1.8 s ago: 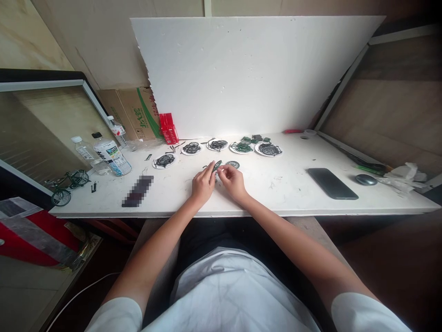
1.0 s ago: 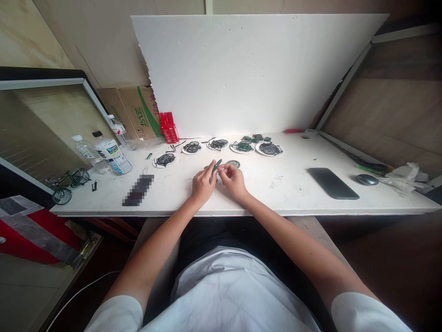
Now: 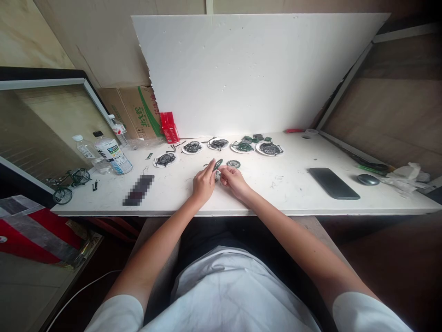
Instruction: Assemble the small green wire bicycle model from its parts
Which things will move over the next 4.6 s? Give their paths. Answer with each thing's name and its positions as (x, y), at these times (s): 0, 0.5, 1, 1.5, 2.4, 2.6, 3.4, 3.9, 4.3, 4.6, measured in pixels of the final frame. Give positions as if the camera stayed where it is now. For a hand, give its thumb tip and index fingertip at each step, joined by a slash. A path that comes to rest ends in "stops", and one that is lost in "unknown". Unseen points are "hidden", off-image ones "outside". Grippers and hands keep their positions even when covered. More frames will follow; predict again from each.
partly assembled green wire bicycle model: (217, 167) (217, 166) (217, 169) (217, 167) (217, 167) (217, 167) (214, 166) (204, 164) stops
left hand: (215, 172)/(216, 159) (214, 172)/(217, 159) (212, 172)/(218, 161) (216, 172)/(218, 161) (215, 172)/(217, 161) (215, 171)/(217, 161) (213, 170)/(214, 161) (201, 160)/(198, 156) (204, 160)/(201, 157) (207, 162)/(206, 161)
right hand: (219, 166)/(220, 173) (219, 166)/(221, 174) (219, 169)/(219, 173) (219, 169)/(219, 171) (218, 167)/(218, 171) (218, 167)/(218, 171) (220, 164)/(219, 170) (219, 169)/(220, 162) (216, 175)/(216, 164) (218, 174)/(216, 163)

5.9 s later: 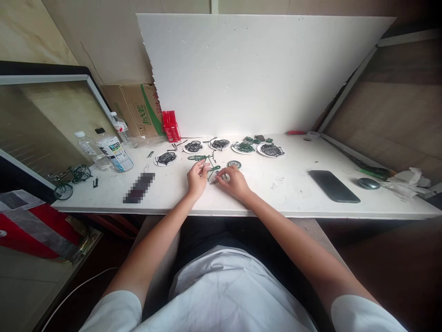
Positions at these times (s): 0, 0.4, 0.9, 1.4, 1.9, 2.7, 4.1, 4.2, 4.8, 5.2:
left hand: (207, 165)/(205, 160) (215, 169)/(213, 165) (215, 169)/(215, 167) (217, 170)/(216, 169) (216, 170)/(217, 169) (213, 169)/(214, 167) (218, 172)/(210, 169) stops
right hand: (217, 177)/(218, 178) (227, 165)/(222, 164) (224, 168)/(222, 167) (222, 172)/(219, 167) (223, 172)/(219, 170) (220, 172)/(217, 168) (219, 174)/(217, 166) (219, 175)/(217, 169) (219, 177)/(216, 173) (219, 177)/(217, 173)

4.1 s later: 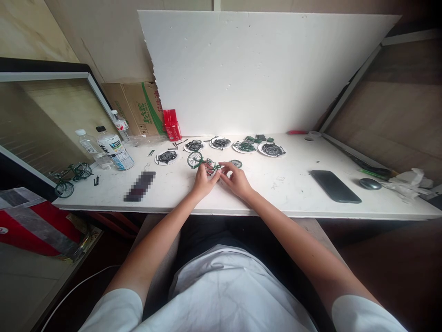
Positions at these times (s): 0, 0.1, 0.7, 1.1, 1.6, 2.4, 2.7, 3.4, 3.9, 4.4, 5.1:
partly assembled green wire bicycle model: (204, 164) (204, 164) (205, 164) (206, 164) (206, 164) (206, 164) (213, 164) (203, 157) (201, 159) (191, 156) (193, 161)
left hand: (219, 171)/(211, 168) (219, 172)/(210, 169) (219, 174)/(209, 170) (219, 174)/(210, 170) (221, 175)/(210, 169) (219, 173)/(211, 165) (222, 177)/(218, 163) (205, 159)/(206, 157) (207, 164)/(205, 161) (197, 161)/(194, 158) (198, 163)/(193, 162)
right hand: (220, 174)/(218, 165) (220, 174)/(218, 168) (220, 177)/(217, 172) (220, 177)/(218, 172) (221, 177)/(218, 173) (219, 177)/(219, 166) (220, 177)/(217, 169) (224, 175)/(215, 171) (228, 174)/(216, 168) (242, 164)/(234, 159) (239, 166)/(238, 166)

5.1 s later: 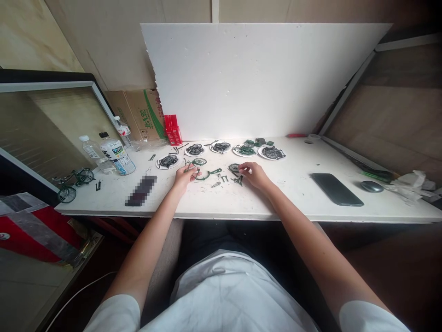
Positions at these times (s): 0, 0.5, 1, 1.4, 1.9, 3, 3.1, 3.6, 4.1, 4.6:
right hand: (240, 169)/(238, 169) (236, 172)/(236, 173) (238, 169)/(239, 165) (238, 169)/(238, 172) (239, 169)/(239, 171) (245, 178)/(240, 182) (244, 178)/(240, 182) (233, 183)/(238, 182) (233, 183)/(237, 182) (232, 178)/(236, 180)

